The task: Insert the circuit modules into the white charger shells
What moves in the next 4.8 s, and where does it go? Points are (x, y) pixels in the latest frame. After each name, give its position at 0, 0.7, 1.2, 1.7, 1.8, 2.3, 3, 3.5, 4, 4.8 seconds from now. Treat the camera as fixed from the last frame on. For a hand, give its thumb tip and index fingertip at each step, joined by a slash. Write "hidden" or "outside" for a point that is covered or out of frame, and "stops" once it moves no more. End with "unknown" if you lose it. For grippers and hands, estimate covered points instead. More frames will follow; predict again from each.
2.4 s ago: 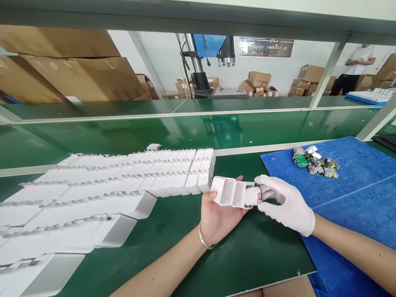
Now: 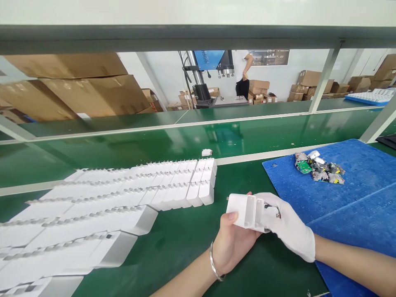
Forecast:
first bunch of white charger shells: (248, 212) (246, 213) (252, 216) (241, 206) (245, 207) (245, 207) (243, 207) (240, 203) (238, 200) (237, 200)
white-wrapped circuit module: (269, 215) (263, 218) (261, 223) (255, 213) (256, 215) (256, 215) (255, 213) (250, 207) (248, 204) (246, 203)
gray circuit module: hidden hidden hidden hidden hidden hidden hidden hidden (303, 165) (293, 181)
left hand: (236, 209)/(253, 197) (227, 205)/(252, 198) (233, 201)/(257, 202) (227, 198)/(246, 198) (226, 198)/(247, 196) (225, 198)/(247, 195) (226, 197)/(248, 195) (220, 194)/(240, 190) (225, 194)/(236, 186) (222, 192)/(235, 185)
right hand: (255, 215)/(248, 204) (266, 216)/(246, 204) (260, 206)/(251, 222) (264, 232)/(242, 212) (266, 228)/(247, 207) (269, 227)/(252, 204) (266, 210)/(261, 212) (273, 192)/(265, 187) (296, 167)/(301, 160) (294, 187)/(292, 176)

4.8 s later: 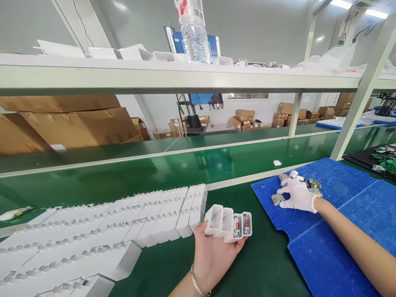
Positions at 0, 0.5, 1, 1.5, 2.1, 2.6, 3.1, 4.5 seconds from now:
first bunch of white charger shells: (228, 224) (227, 226) (229, 225) (230, 224) (229, 224) (221, 229) (220, 231) (239, 234)
white-wrapped circuit module: (237, 226) (236, 230) (237, 229) (239, 226) (238, 227) hidden hidden (248, 243)
white-wrapped circuit module: (277, 163) (273, 173) (268, 185) (263, 199) (254, 191) (233, 230) (232, 234) (236, 237)
gray circuit module: (278, 199) (272, 205) stops
left hand: (214, 216)/(226, 209) (214, 220)/(227, 212) (215, 217)/(231, 212) (216, 216)/(230, 213) (212, 218)/(230, 212) (209, 230)/(231, 207) (208, 232)/(232, 207) (220, 226)/(249, 217)

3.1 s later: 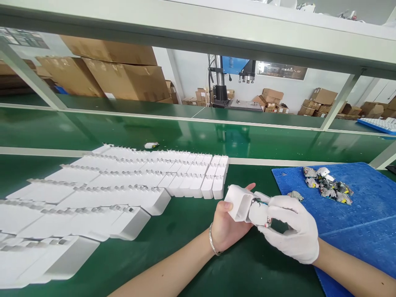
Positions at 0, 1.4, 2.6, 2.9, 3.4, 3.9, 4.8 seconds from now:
first bunch of white charger shells: (242, 205) (260, 214) (254, 207) (248, 206) (247, 206) (249, 210) (259, 212)
white-wrapped circuit module: hidden (268, 224) (263, 212) (266, 211) hidden hidden (270, 218)
white-wrapped circuit module: (259, 213) (258, 215) (253, 204) hidden hidden hidden (261, 216)
gray circuit module: (296, 196) (296, 196) (278, 178) (255, 207) (256, 209) (254, 213) (254, 216)
left hand: (233, 202)/(255, 185) (243, 200)/(272, 201) (236, 194)/(256, 194) (238, 200)/(257, 194) (239, 202)/(257, 195) (241, 206)/(261, 197) (247, 203)/(260, 193)
right hand: (264, 221)/(261, 214) (257, 200)/(249, 195) (273, 187)/(276, 176) (255, 220)/(261, 199) (257, 215)/(256, 201) (254, 216)/(252, 198) (239, 209)/(247, 215)

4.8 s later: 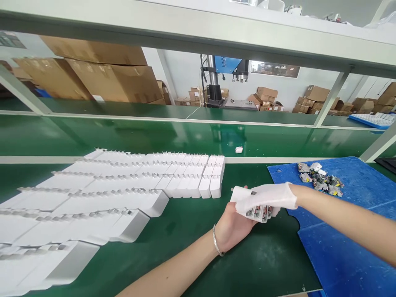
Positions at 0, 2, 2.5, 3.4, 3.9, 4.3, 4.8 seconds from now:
first bunch of white charger shells: (254, 206) (351, 158) stops
white-wrapped circuit module: (239, 149) (239, 149) (239, 149) (271, 199) (275, 192) (263, 211) (262, 209)
second bunch of white charger shells: (204, 187) (198, 188) (201, 207) (217, 206) (235, 198) (234, 202) (235, 203)
single white charger shell: hidden (216, 187) (214, 208) (227, 207) (248, 203) stops
single white charger shell: hidden hidden (172, 199) (180, 196) (184, 197) stops
left hand: (243, 199)/(256, 189) (221, 194)/(195, 178) (216, 216)/(198, 191) (228, 216)/(217, 188) (211, 185)/(236, 181) (212, 193)/(238, 184) (213, 196)/(237, 185)
right hand: (235, 206)/(244, 211) outside/(317, 264) (323, 293)/(305, 251) (264, 201)/(264, 199) (267, 199)/(269, 186) (261, 214)/(260, 214) (259, 209)/(262, 209)

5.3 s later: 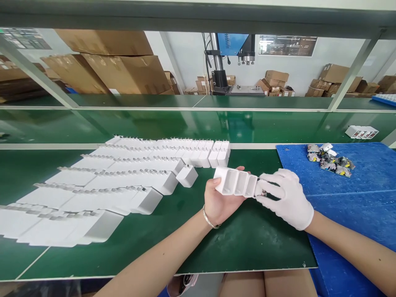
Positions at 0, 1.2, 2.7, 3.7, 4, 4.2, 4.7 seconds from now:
white-wrapped circuit module: (260, 188) (261, 187) (264, 194) (265, 196) (264, 198) (264, 194) (262, 192)
second bunch of white charger shells: (236, 182) (235, 179) (241, 184) (244, 185) (244, 184) (244, 183) (241, 182)
single white charger shell: (252, 186) (254, 187) (263, 195) (266, 198) (267, 198) (267, 193) (261, 194)
left hand: (220, 176)/(242, 170) (218, 171)/(237, 171) (228, 174)/(246, 178) (232, 175)/(249, 180) (232, 173)/(247, 180) (231, 173)/(246, 178) (230, 173)/(244, 179)
right hand: (259, 193)/(259, 189) (264, 197)/(264, 182) (265, 187)/(250, 179) (258, 188)/(253, 180) (263, 186)/(254, 179) (279, 176)/(266, 173) (272, 198)/(261, 195)

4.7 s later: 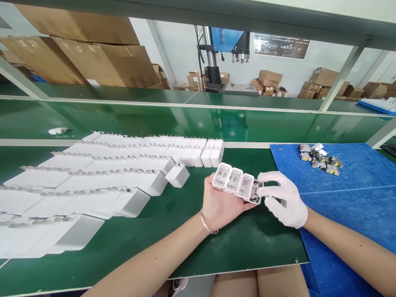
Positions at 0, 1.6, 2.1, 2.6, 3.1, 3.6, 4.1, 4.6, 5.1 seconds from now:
second bunch of white charger shells: (235, 181) (236, 181) (241, 184) (239, 185) (241, 186) (240, 185) (234, 186) (234, 190) (234, 192)
single white charger shell: (256, 193) (276, 120) (296, 130) stops
white-wrapped circuit module: hidden hidden hidden (288, 177) (287, 173) (278, 173) (259, 189) (259, 194) (260, 198)
left hand: (223, 172)/(238, 178) (231, 174)/(233, 172) (235, 177)/(241, 170) (229, 178)/(243, 170) (232, 178)/(246, 170) (231, 178)/(244, 170) (223, 180)/(245, 167) (222, 188)/(244, 168) (223, 189)/(246, 168)
right hand: (266, 197)/(255, 194) (261, 129)/(262, 127) unknown

